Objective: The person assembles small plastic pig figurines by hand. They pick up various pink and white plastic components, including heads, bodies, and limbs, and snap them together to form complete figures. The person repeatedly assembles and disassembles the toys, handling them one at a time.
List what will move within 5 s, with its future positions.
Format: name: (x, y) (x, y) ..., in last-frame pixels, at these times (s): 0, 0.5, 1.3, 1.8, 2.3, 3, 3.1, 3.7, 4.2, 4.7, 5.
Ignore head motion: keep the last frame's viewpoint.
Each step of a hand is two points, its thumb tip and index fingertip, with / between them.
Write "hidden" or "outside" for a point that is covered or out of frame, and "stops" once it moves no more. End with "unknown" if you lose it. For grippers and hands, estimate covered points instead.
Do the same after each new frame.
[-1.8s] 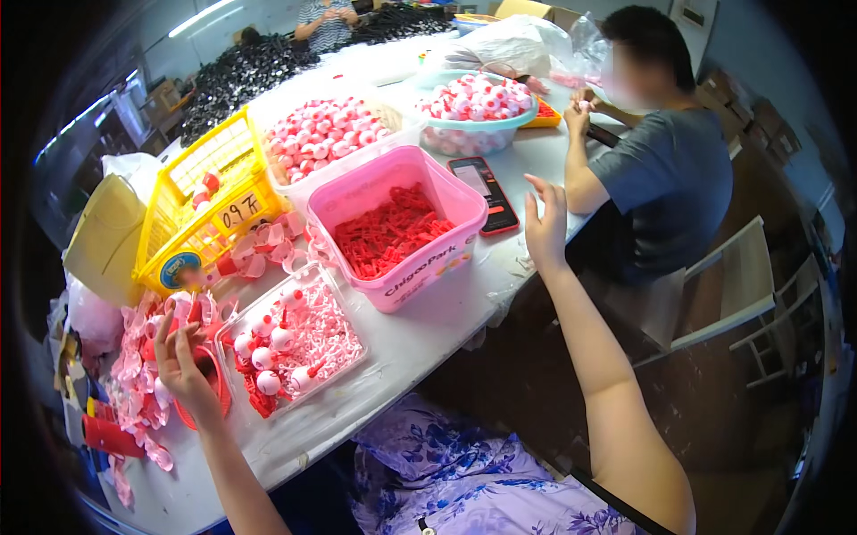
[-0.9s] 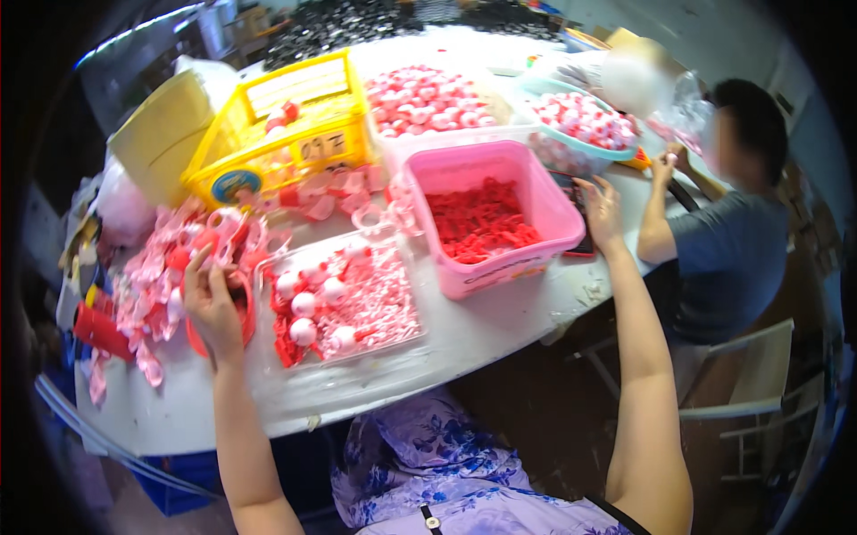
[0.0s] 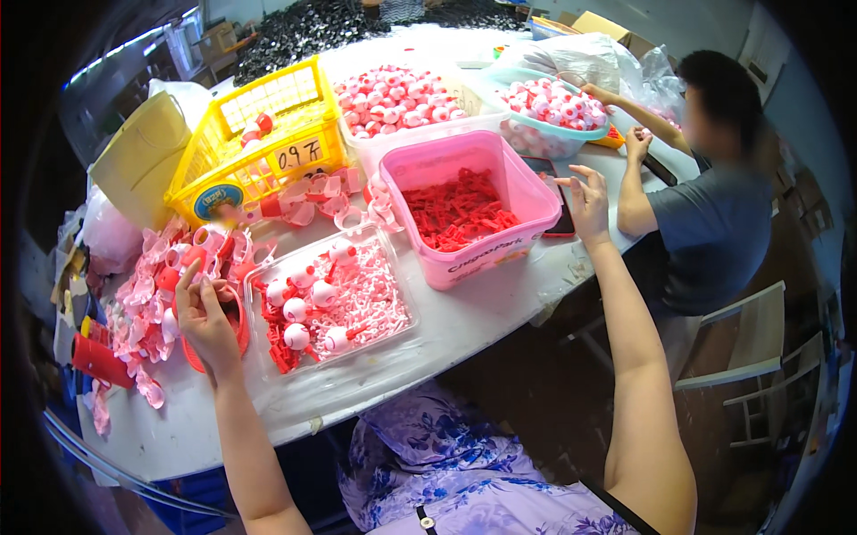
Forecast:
pig figure half shell with red dress attached: hidden hidden hidden hidden (230, 259) (245, 244) (244, 236) (356, 288) (410, 329) (402, 329) (392, 296)
red plastic dress piece: hidden hidden hidden hidden hidden hidden hidden (259, 276) (271, 272) (237, 251) (249, 259)
left hand: (205, 282)/(199, 260) (202, 279)/(198, 258) (204, 281)/(198, 262) (216, 285)/(210, 262) (220, 284)/(214, 262) (253, 258)/(247, 258) (251, 251)/(246, 250) (350, 332)/(344, 306) (271, 260)/(269, 242) (239, 249)/(240, 241) (241, 252)/(250, 242)
right hand: (571, 179)/(561, 179) (561, 182)/(558, 189) (568, 178)/(558, 174) (578, 192)/(578, 177) (404, 366)/(388, 363) (400, 348)/(395, 340) (398, 349)/(392, 341) (354, 340)/(356, 276) (436, 323)/(388, 318) (424, 323)/(374, 328) (421, 282)/(362, 297)

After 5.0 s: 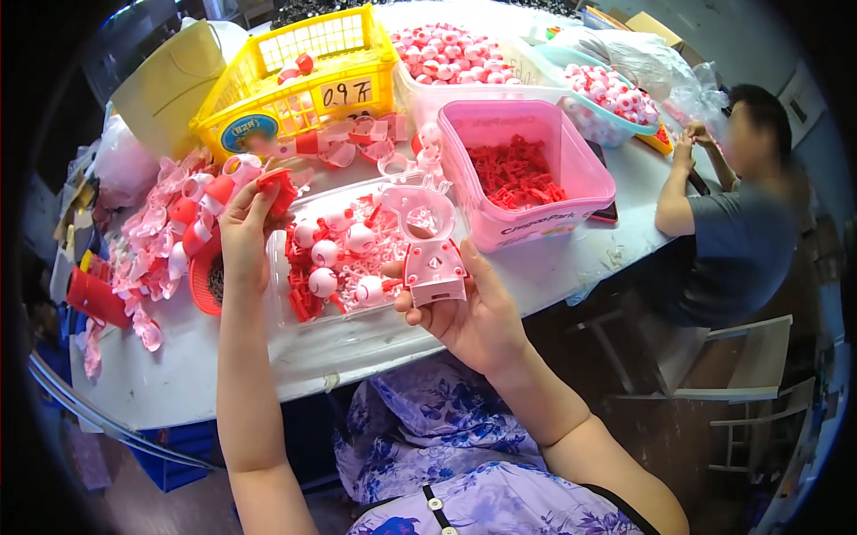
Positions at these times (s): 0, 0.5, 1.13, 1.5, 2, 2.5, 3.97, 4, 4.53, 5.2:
pig figure half shell with red dress attached: (428, 251) (436, 183) (399, 157) (408, 165) (372, 176) (392, 221) stops
red plastic dress piece: (277, 191) (283, 187) (308, 202) (338, 218) (402, 246) (385, 303) (383, 311) (380, 313) (396, 314) (386, 326)
pink pig figure half shell: (92, 340) (92, 340) (92, 340) (92, 340) (92, 340) (92, 340) (89, 341) (86, 345) (101, 334) (125, 352)
left hand: (268, 185)/(279, 175) (292, 187)/(296, 172) (324, 207)/(326, 167) (345, 224)/(350, 183) (254, 254)/(235, 236) (118, 365)/(116, 350) (98, 343)/(88, 347) (97, 348)/(86, 350) (102, 330)/(97, 336) (125, 383)/(117, 361)
right hand: (473, 239)/(405, 246) (411, 225)/(419, 178) (383, 213)/(377, 178) (393, 193)/(379, 170) (438, 258)/(445, 241) (421, 314)/(417, 317) (412, 332)/(411, 331) (410, 333)/(409, 332) (420, 341)/(413, 344) (399, 350)/(406, 351)

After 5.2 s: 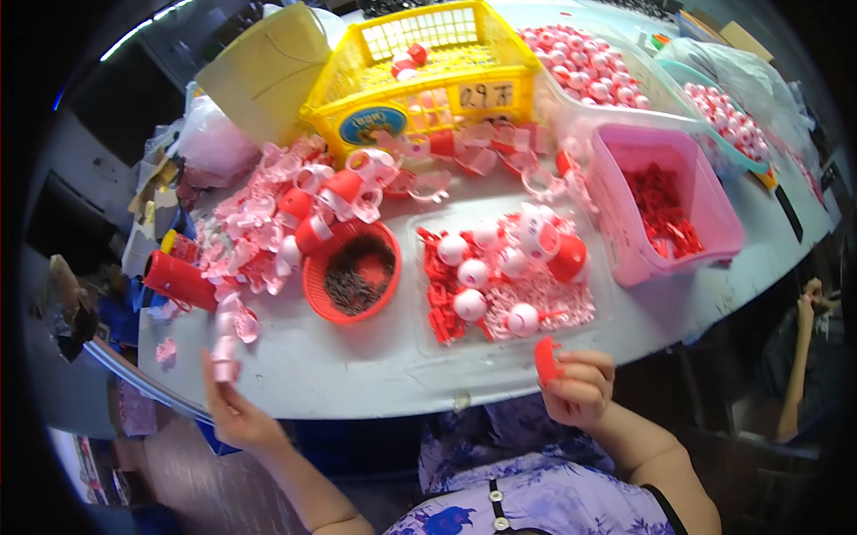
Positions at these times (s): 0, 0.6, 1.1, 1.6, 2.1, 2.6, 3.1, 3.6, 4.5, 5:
red plastic dress piece: (546, 361) (539, 394) (524, 404) (547, 359) (536, 351) (514, 349) (514, 384) (490, 379) (486, 400) (495, 421)
pink pig figure half shell: (225, 350) (519, 331) (501, 320) (537, 319) (541, 318) (538, 317) (548, 328) (539, 348) (518, 383) (516, 397)
left hand: (219, 379)/(210, 355) (495, 399)/(503, 370) (465, 340)/(446, 308) (513, 362)/(511, 339) (527, 379)/(529, 334) (522, 363)/(514, 332) (536, 393)/(513, 364) (520, 391)/(479, 347) (509, 411)/(471, 369) (513, 445)/(481, 378)
right hand: (539, 377)/(552, 382) (553, 415)/(555, 392) (547, 423)/(543, 399) (577, 361)/(562, 341) (558, 363)/(548, 342) (557, 354)/(537, 334) (549, 363)/(528, 348) (529, 396)/(521, 370) (516, 406)/(502, 392) (516, 429)/(507, 407)

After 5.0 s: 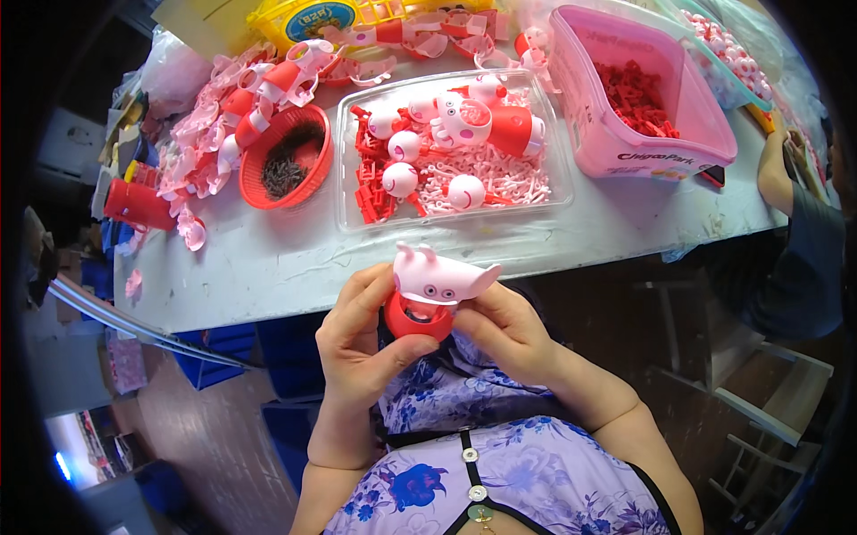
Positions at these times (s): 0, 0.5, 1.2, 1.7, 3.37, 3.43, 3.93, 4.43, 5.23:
red plastic dress piece: (419, 316) (428, 318) (431, 315) (429, 302) (472, 254) (473, 252) stops
pink pig figure half shell: (437, 281) (436, 271) (432, 274) (425, 279) (494, 210) stops
left hand: (437, 346)/(402, 261) (424, 351)/(407, 270) (434, 347)/(413, 284) (433, 329)/(410, 276) unknown
right hand: (447, 329)/(436, 301) (443, 351)/(435, 288) (448, 345)/(440, 275) (447, 324)/(438, 283) (499, 272)/(484, 246) (500, 270)/(484, 245) (495, 266)/(480, 242) stops

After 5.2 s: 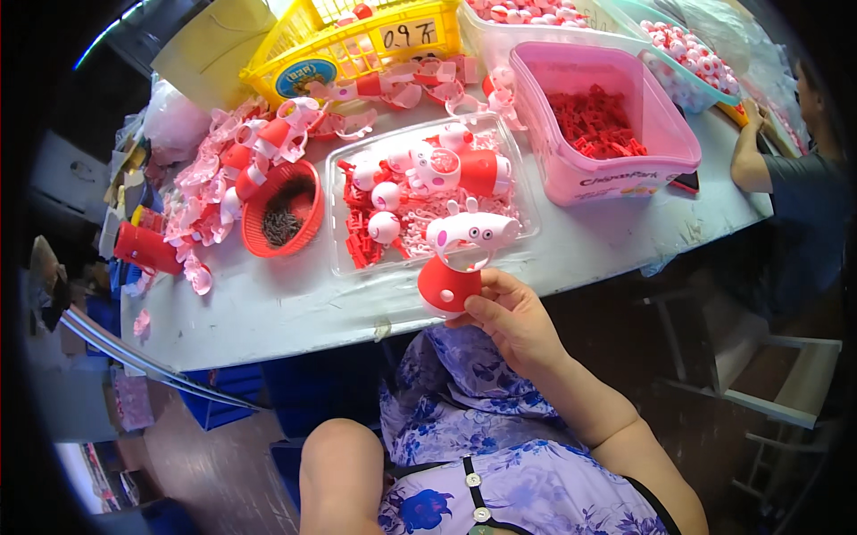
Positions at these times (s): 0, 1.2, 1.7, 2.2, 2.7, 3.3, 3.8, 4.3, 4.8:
red plastic dress piece: (449, 285) (454, 296) (467, 284) (509, 288) (512, 287) (494, 287) (489, 289) (489, 292) (461, 305)
pink pig figure half shell: (466, 245) (466, 249) (500, 258) (519, 260) (517, 260) (498, 262) (491, 265) (492, 265) (460, 278)
pink smiley ball with red stem: (384, 227) (384, 227) (384, 227) (384, 227) (384, 227) (384, 226) (361, 212) (315, 358) (330, 365)
right hand: (472, 302)/(458, 280) (487, 303)/(461, 285) (489, 308)/(479, 247) (549, 279)/(503, 246) (553, 275)/(499, 255) (528, 281)/(485, 252) (525, 282)/(479, 255) (525, 280)/(474, 265) (496, 290)/(443, 277)

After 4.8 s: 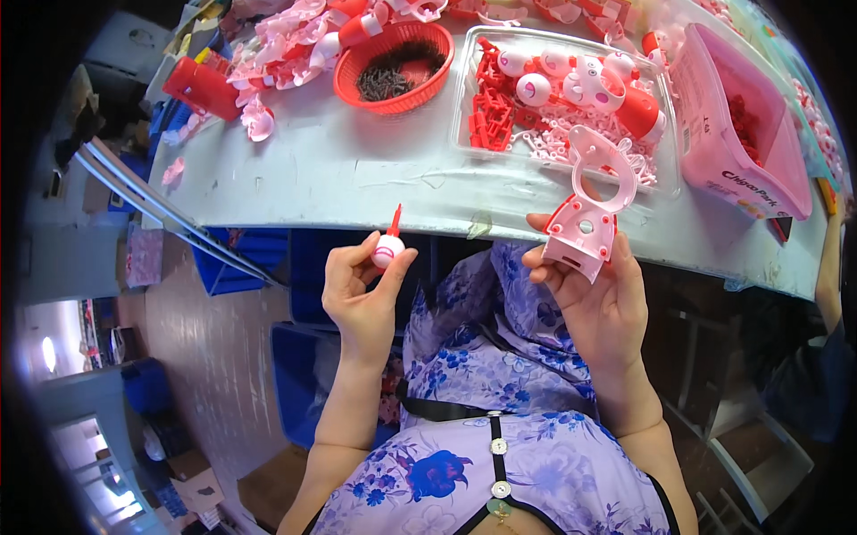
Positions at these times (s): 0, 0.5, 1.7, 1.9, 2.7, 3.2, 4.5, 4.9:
red plastic dress piece: (581, 231) (592, 243) (575, 247) (567, 246) (525, 274) (528, 272) (525, 272) (535, 274)
pink pig figure half shell: (592, 203) (603, 212) (586, 221) (577, 220) (528, 250) (530, 248) (528, 245) (538, 249)
pink smiley ball with red stem: (388, 250) (382, 249) (389, 252) (392, 251) (438, 245) (439, 239) (386, 241) (384, 246)
left hand: (404, 256)/(379, 235) (399, 260)/(374, 228) (403, 263)/(377, 232) (402, 258)/(381, 236) (446, 272)/(418, 215) (448, 268)/(423, 207) (387, 246)/(377, 225) (401, 253)/(377, 229)
right hand: (627, 231)/(571, 195) (638, 246)/(580, 210) (619, 247)/(566, 214) (611, 243)/(558, 209) (567, 270)/(522, 233) (568, 268)/(522, 233) (571, 268)/(517, 234) (578, 273)/(529, 237)

